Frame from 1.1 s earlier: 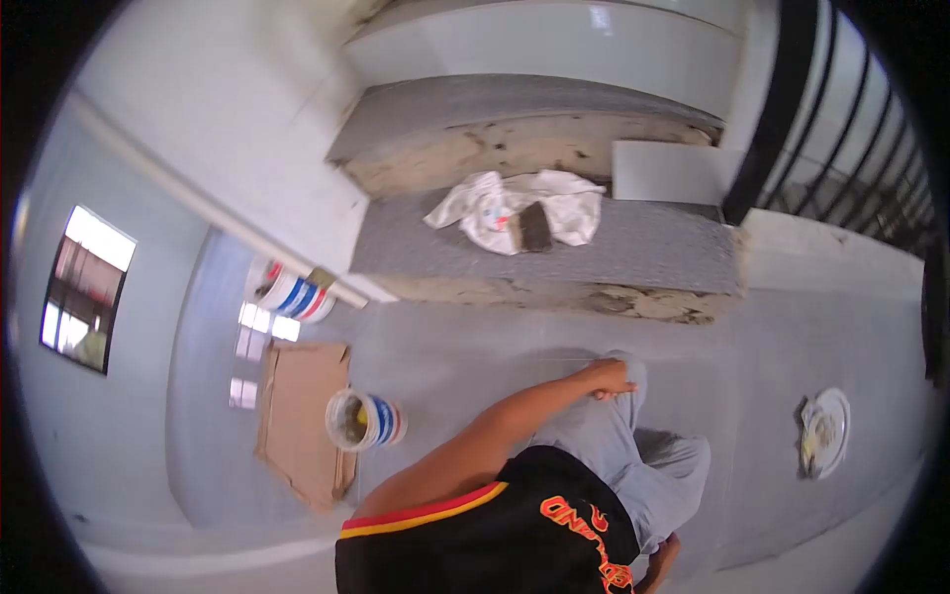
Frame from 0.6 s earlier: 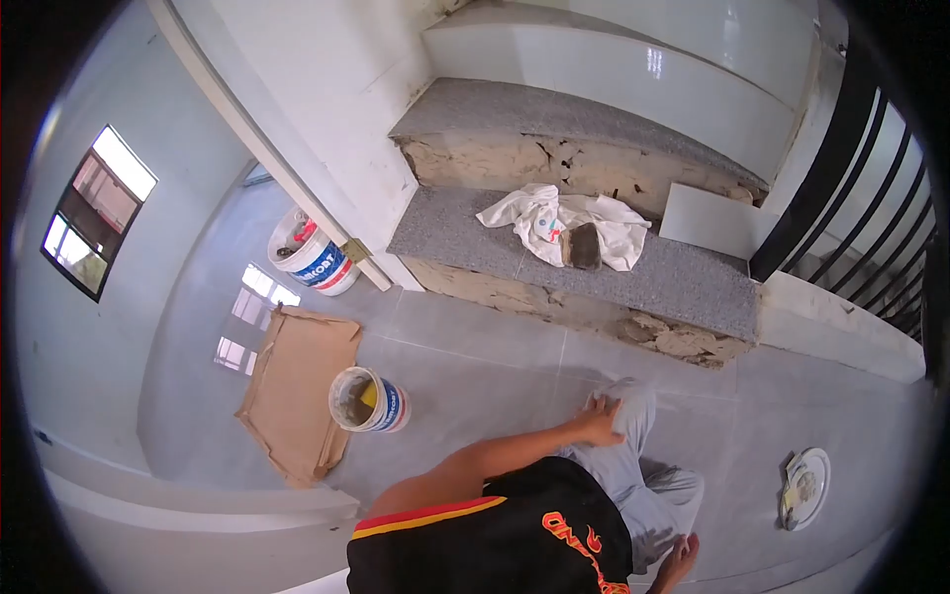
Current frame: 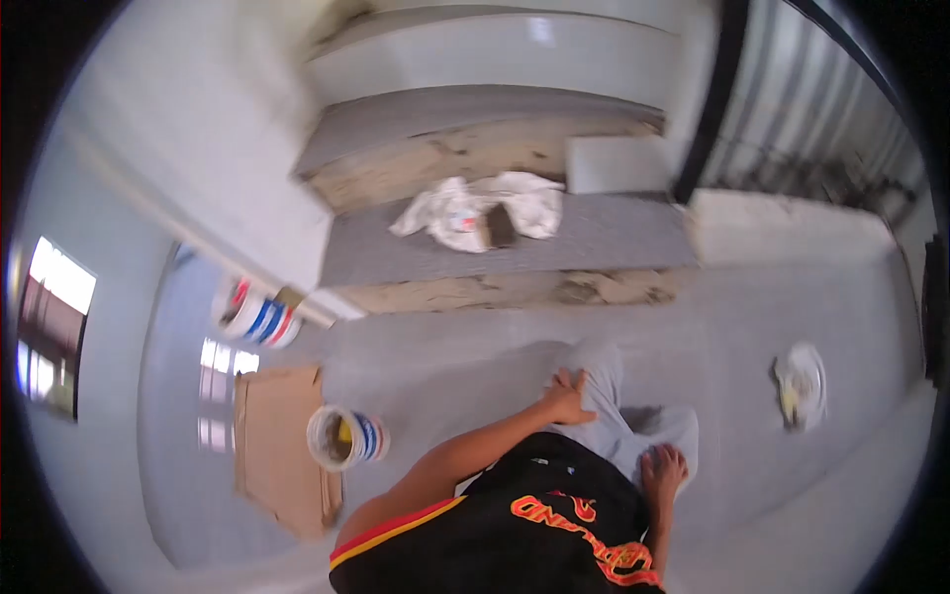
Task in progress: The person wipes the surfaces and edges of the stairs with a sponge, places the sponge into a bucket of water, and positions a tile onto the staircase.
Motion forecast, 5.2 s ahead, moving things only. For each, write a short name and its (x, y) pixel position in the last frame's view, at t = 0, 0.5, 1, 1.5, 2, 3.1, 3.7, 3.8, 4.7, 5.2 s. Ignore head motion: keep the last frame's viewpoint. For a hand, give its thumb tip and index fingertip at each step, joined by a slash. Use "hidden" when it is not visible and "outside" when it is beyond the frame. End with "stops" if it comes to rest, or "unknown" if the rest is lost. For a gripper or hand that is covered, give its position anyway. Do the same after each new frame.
left hand: (594, 413)/(580, 365) (596, 414)/(581, 364) (595, 415)/(582, 365) (596, 415)/(582, 364) outside (756, 530)/(769, 577) (728, 553)/(766, 574) (719, 555)/(764, 571) (509, 351)/(501, 339) (538, 283)/(528, 273)

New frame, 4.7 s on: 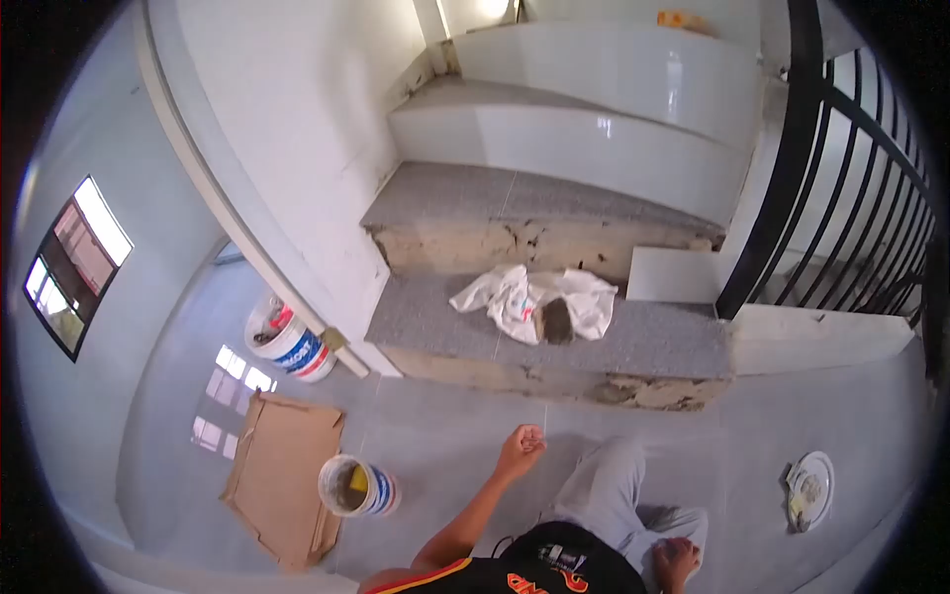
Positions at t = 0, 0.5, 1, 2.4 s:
left hand: (545, 441)/(539, 428) (584, 382)/(576, 371) (578, 513)/(577, 479) (558, 577)/(554, 526)
right hand: (656, 549)/(669, 542) (661, 550)/(672, 543) (695, 579)/(702, 571) (670, 545)/(671, 530)

